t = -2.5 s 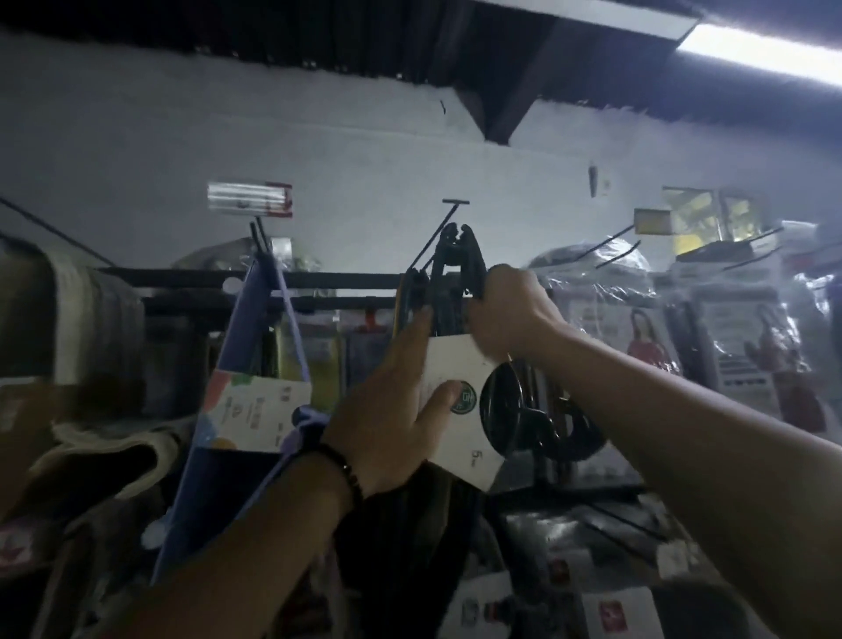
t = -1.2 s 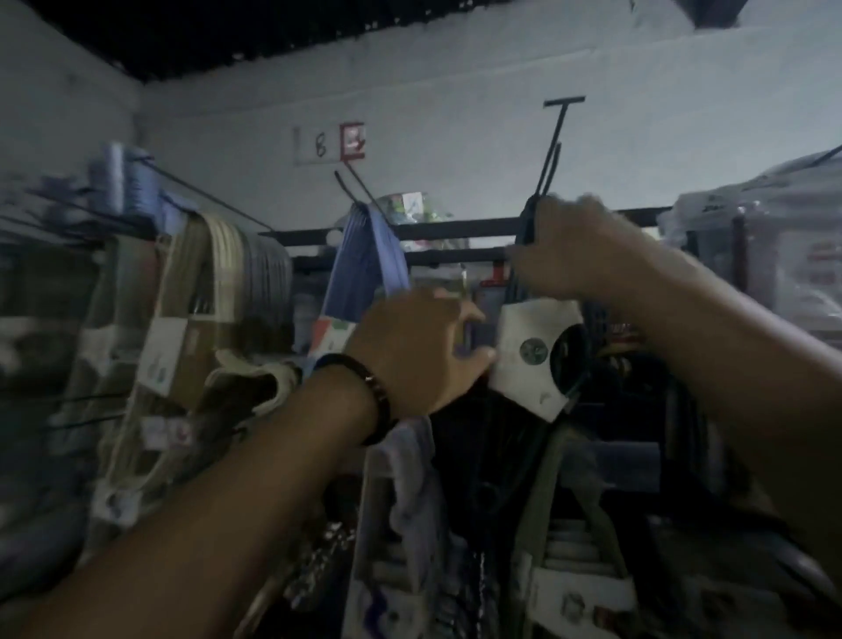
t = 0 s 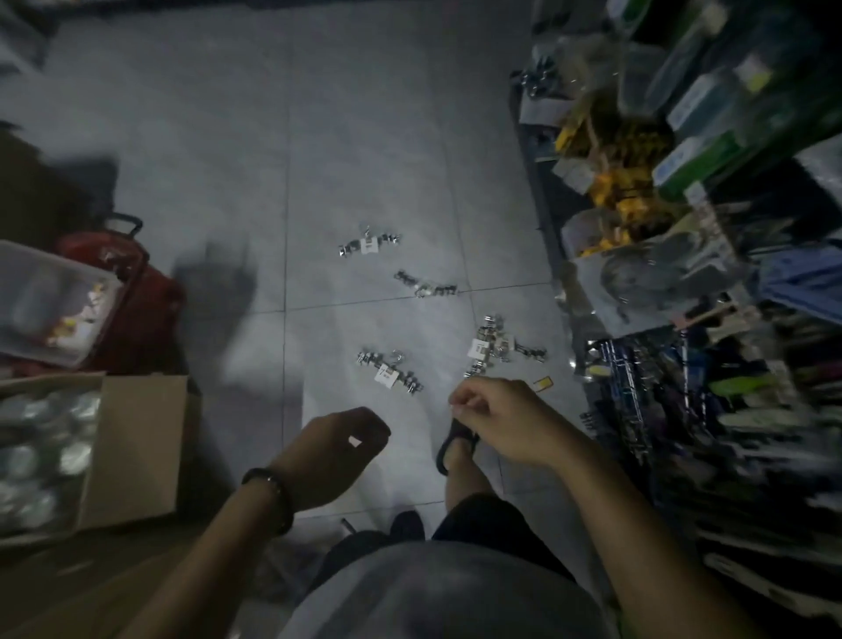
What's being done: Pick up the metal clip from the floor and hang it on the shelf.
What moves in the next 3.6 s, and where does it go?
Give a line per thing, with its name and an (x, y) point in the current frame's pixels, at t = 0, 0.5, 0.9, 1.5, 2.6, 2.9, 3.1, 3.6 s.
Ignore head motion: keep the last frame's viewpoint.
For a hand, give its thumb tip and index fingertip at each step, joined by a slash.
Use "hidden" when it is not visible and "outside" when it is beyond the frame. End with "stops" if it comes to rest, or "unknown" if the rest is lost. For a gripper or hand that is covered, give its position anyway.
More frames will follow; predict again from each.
metal clip hanger pack: (387, 374) (387, 374) (387, 374) (410, 352) (415, 353) (412, 354) (418, 347) (479, 211)
metal clip hanger pack: (480, 348) (480, 348) (480, 348) (464, 330) (416, 345) (415, 346) (422, 337) (488, 208)
left hand: (381, 434)/(389, 437) (415, 324)/(414, 330) (404, 353)/(408, 343) (414, 340)/(417, 336) (407, 341)/(412, 348) (406, 348)/(410, 352) (412, 327)/(418, 337) (490, 187)/(493, 194)
right hand: (455, 405)/(450, 404) (465, 305)/(466, 310) (471, 356)/(476, 365) (453, 344)/(459, 352) (417, 357)/(431, 344) (415, 355)/(422, 355) (420, 343)/(424, 344) (498, 197)/(501, 212)

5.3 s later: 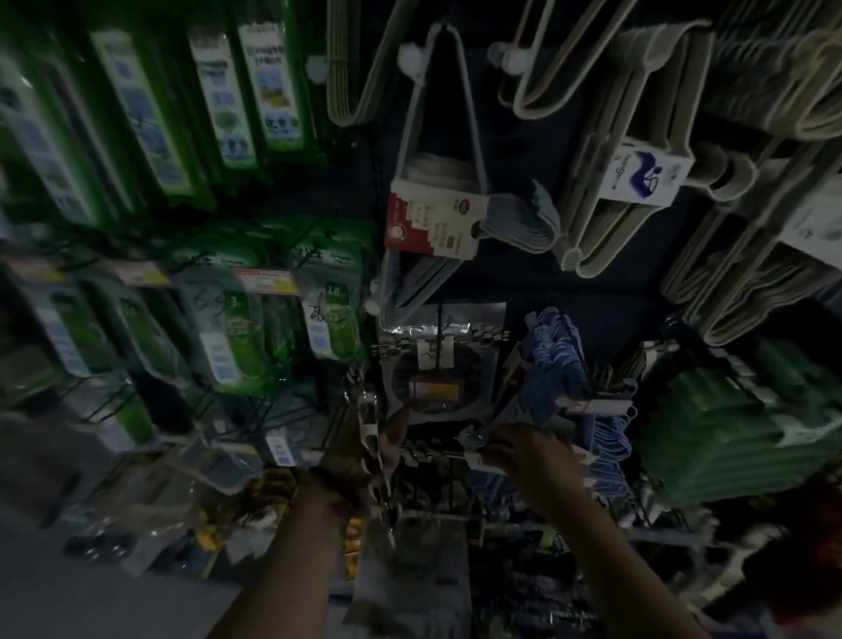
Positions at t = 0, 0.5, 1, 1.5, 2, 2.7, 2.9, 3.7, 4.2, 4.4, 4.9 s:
metal clip hanger pack: hidden (384, 404) (386, 400) (395, 408) (420, 411) (503, 420) (514, 450) (451, 419) (449, 394) (448, 358) (445, 358)
metal clip hanger pack: (482, 456) (442, 404) (437, 352) (448, 341) (446, 347) (446, 347) (446, 347) (446, 347) (446, 347) hidden hidden
right hand: (483, 448)/(486, 443) (450, 401)/(453, 394) (450, 348)/(450, 342) (477, 333)/(474, 335) (426, 422)/(436, 415) (540, 424)/(542, 438) (548, 451)/(547, 443) (470, 421)/(450, 406) (476, 412)/(466, 387) (463, 384)/(461, 373) (463, 392)/(465, 369)

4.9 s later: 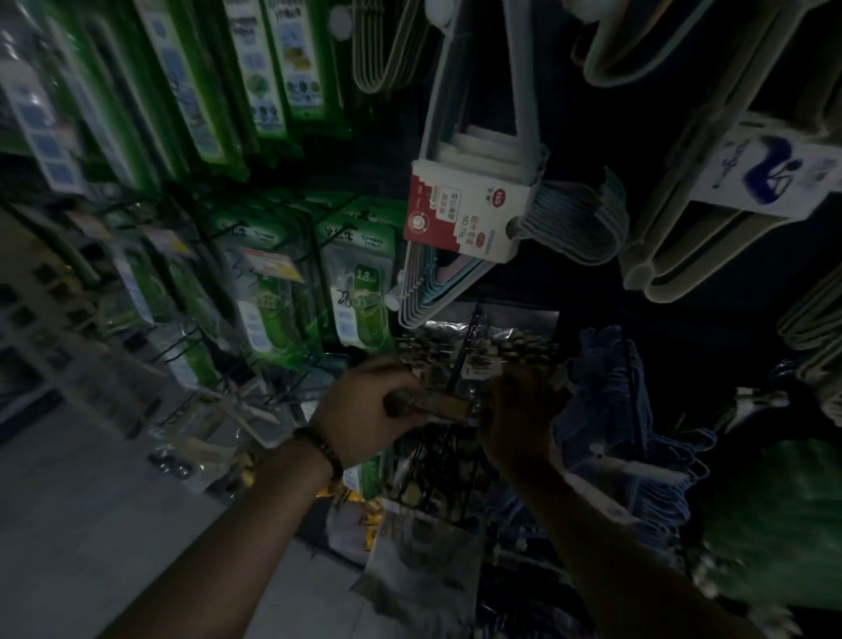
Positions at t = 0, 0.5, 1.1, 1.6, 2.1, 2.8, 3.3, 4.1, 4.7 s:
metal clip hanger pack: hidden outside outside outside outside outside outside outside (286, 601)
left hand: (424, 419)/(422, 400) outside outside outside outside outside outside outside (247, 615)/(248, 622)
right hand: (484, 408)/(492, 383) outside outside outside outside outside outside (241, 632)/outside (309, 596)/(300, 601)

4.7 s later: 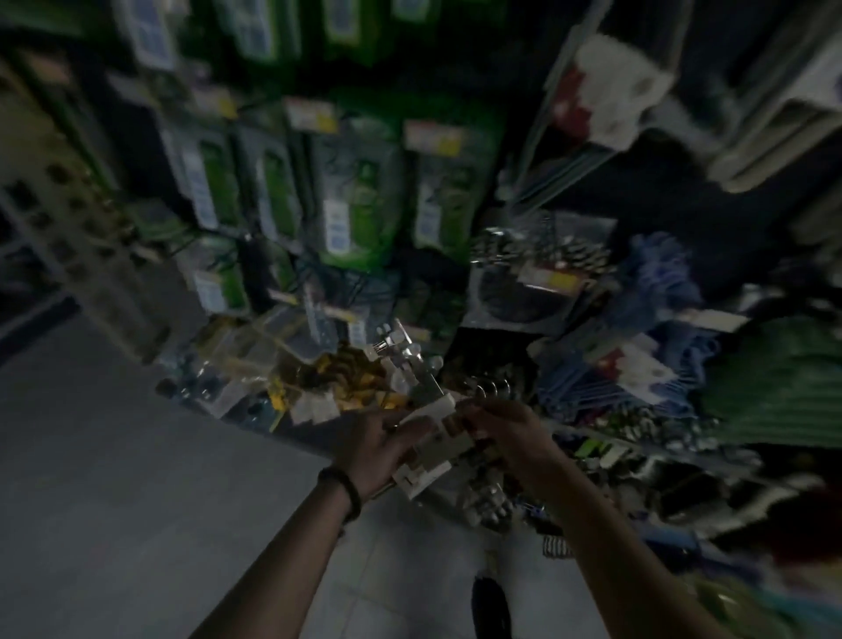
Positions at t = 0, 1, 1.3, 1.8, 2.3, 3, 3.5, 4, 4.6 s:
metal clip hanger pack: (441, 424) (559, 382) (562, 373) (559, 331) (547, 311) (555, 266) (557, 252) (567, 233) (567, 233)
metal clip hanger pack: (418, 472) hidden hidden (444, 230) (464, 189) (451, 226) (475, 277) (473, 304) (519, 346)
left hand: (428, 424)/(432, 427) (510, 294)/(506, 264) (530, 288)/(520, 260) (563, 250)/(550, 245) (550, 249)/(538, 232) (554, 247)/(513, 234) (554, 251)/(488, 247) (549, 249)/(501, 263) (556, 244)/(546, 247)
right hand: (470, 412)/(460, 418) (574, 368)/(573, 361) (575, 360)/(583, 334) (573, 335)/(578, 302) (563, 311)/(563, 288) (567, 271)/(569, 264) (581, 268)/(576, 271) (512, 300)/(522, 274) (538, 342)/(545, 325)

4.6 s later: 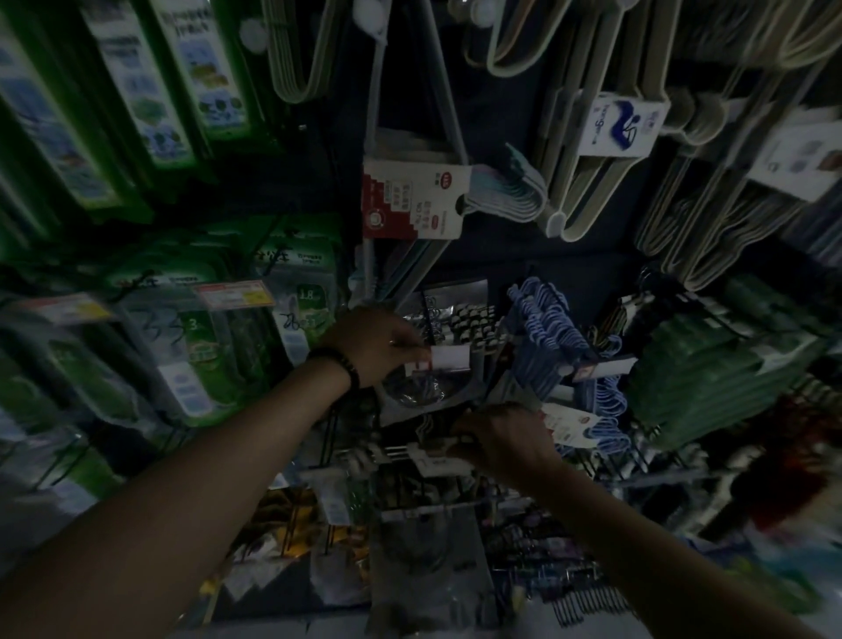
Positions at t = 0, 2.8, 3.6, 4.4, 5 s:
left hand: (430, 349)/(423, 353) outside outside outside outside
right hand: (454, 453)/(454, 431) outside outside outside outside/(366, 632)

